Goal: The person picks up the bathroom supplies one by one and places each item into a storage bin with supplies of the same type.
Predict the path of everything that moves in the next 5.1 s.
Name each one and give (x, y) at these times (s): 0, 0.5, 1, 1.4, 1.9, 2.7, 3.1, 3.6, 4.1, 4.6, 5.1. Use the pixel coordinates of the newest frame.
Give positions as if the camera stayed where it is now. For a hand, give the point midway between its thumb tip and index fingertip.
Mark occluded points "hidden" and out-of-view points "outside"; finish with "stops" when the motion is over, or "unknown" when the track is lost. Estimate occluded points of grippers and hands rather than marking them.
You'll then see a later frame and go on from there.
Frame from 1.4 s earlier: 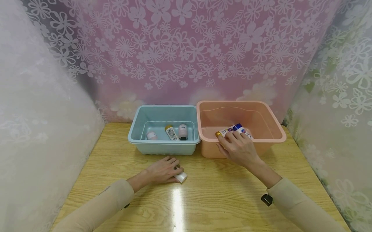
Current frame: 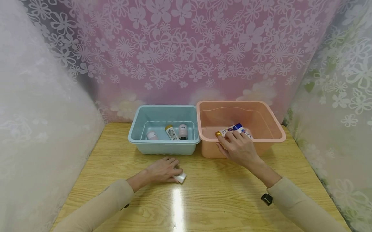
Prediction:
small white tube: (180, 177) (179, 176) (179, 174) (180, 173) (181, 169) (181, 162) (180, 157) (177, 147) (173, 137) (171, 133) (170, 132)
left hand: (183, 176) (184, 176) (182, 174) (183, 174) (184, 169) (184, 162) (184, 158) (181, 148) (177, 139) (174, 135) (174, 132)

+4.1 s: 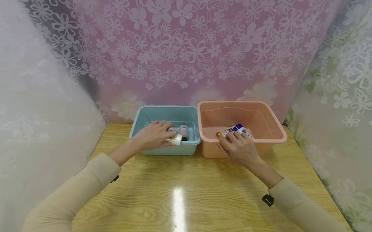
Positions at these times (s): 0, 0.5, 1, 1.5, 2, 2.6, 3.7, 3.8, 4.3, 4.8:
small white tube: (174, 138) (172, 134) (171, 132) (171, 132) (171, 130) (171, 131) (166, 131) (164, 131) (162, 134) (162, 134)
left hand: (178, 140) (175, 135) (175, 133) (176, 131) (176, 130) (176, 131) (171, 128) (171, 128) (171, 130) (172, 134)

